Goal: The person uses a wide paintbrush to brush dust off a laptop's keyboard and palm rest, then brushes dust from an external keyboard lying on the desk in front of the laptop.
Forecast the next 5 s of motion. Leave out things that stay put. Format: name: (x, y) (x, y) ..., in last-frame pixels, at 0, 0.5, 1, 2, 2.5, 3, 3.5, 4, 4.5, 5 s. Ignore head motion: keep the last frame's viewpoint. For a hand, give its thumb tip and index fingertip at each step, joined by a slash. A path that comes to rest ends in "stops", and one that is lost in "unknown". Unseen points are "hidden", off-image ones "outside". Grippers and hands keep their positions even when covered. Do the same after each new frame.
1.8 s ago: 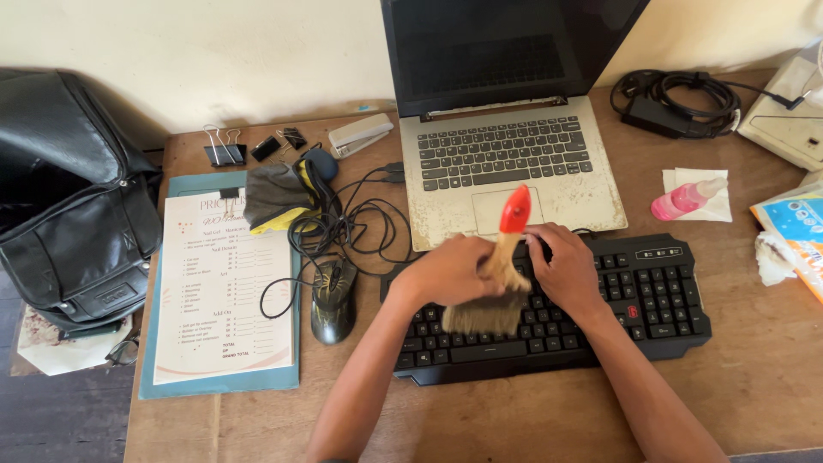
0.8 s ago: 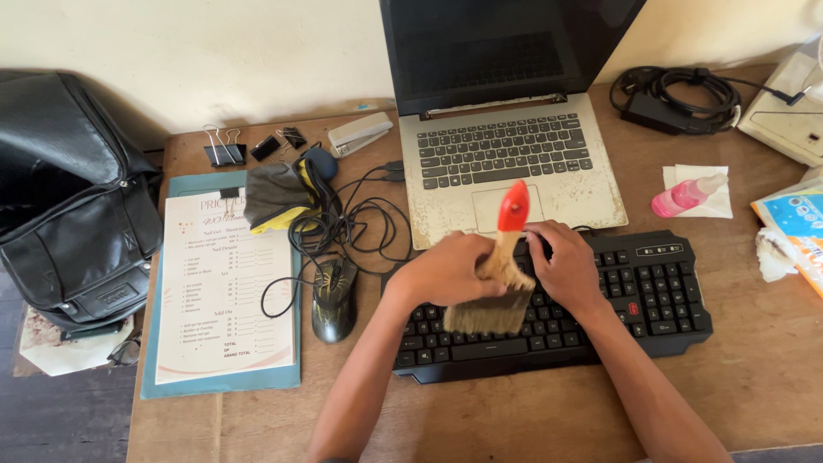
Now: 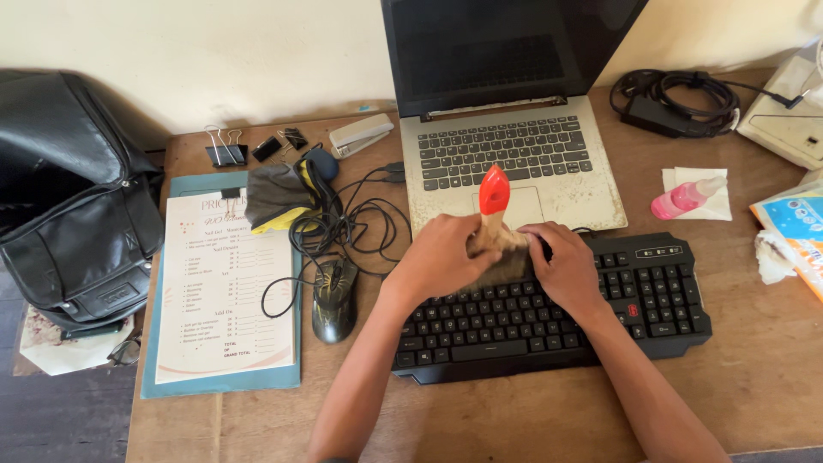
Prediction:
wide paintbrush with red-tipped wooden handle: (495, 234) (501, 246) (501, 249) (376, 255) (359, 269) (363, 273) (443, 302) (413, 264) (395, 250) (402, 250)
left hand: (496, 259)/(476, 249) (502, 267)/(481, 257) (505, 270)/(487, 254) (395, 255)/(383, 230) (377, 270)/(367, 244) (384, 275)/(375, 248) (448, 329)/(467, 304) (420, 289)/(432, 263) (405, 272)/(418, 249) (413, 273)/(418, 252)
right hand: (529, 235)/(526, 226) (529, 237)/(523, 228) (529, 236)/(525, 228) (519, 234)/(514, 227) (444, 257)/(447, 250) (446, 253)/(452, 251) (449, 243)/(454, 242) stops

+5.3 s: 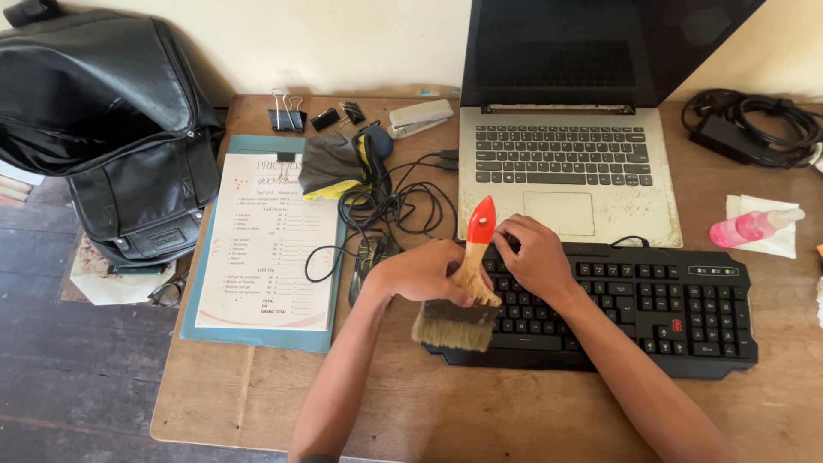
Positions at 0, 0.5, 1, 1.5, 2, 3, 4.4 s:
wide paintbrush with red-tipped wooden handle: (468, 278) (481, 277) (469, 242) (467, 245) (466, 252) (468, 259) (453, 230)
left hand: (467, 303)/(483, 288) (486, 303)/(495, 289) (476, 265)/(466, 252) (472, 264)/(470, 249) (472, 274)/(457, 260) (470, 284)/(476, 263) (463, 251)/(474, 224)

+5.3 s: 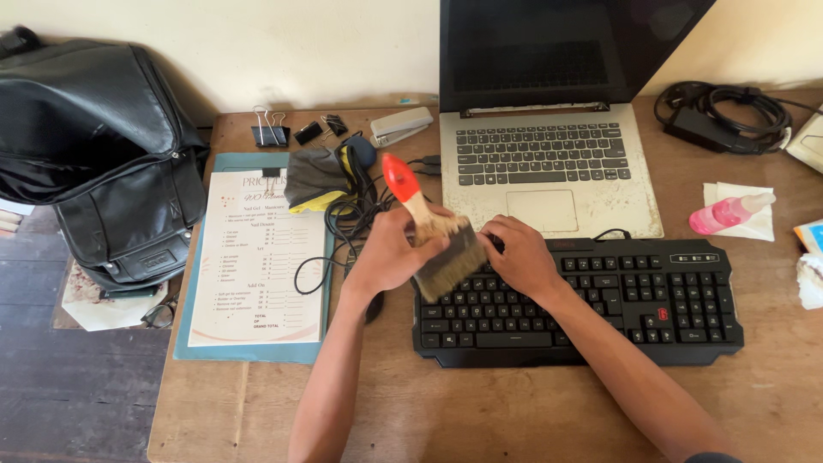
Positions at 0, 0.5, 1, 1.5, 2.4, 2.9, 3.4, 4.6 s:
wide paintbrush with red-tipped wooden handle: (432, 228) (433, 234) (436, 232) (437, 227) (502, 231) (478, 216) (474, 216) (522, 258)
left hand: (445, 241)/(448, 213) (446, 243)/(451, 216) (447, 247)/(450, 222) (449, 239)/(452, 213) (512, 243)/(514, 219) (496, 225)/(493, 204) (490, 227)/(486, 214) (521, 265)/(545, 248)
right hand: (478, 237)/(482, 237) (478, 236)/(484, 237) (479, 237)/(483, 236) (493, 229)/(497, 231) (546, 221)/(547, 223) stops

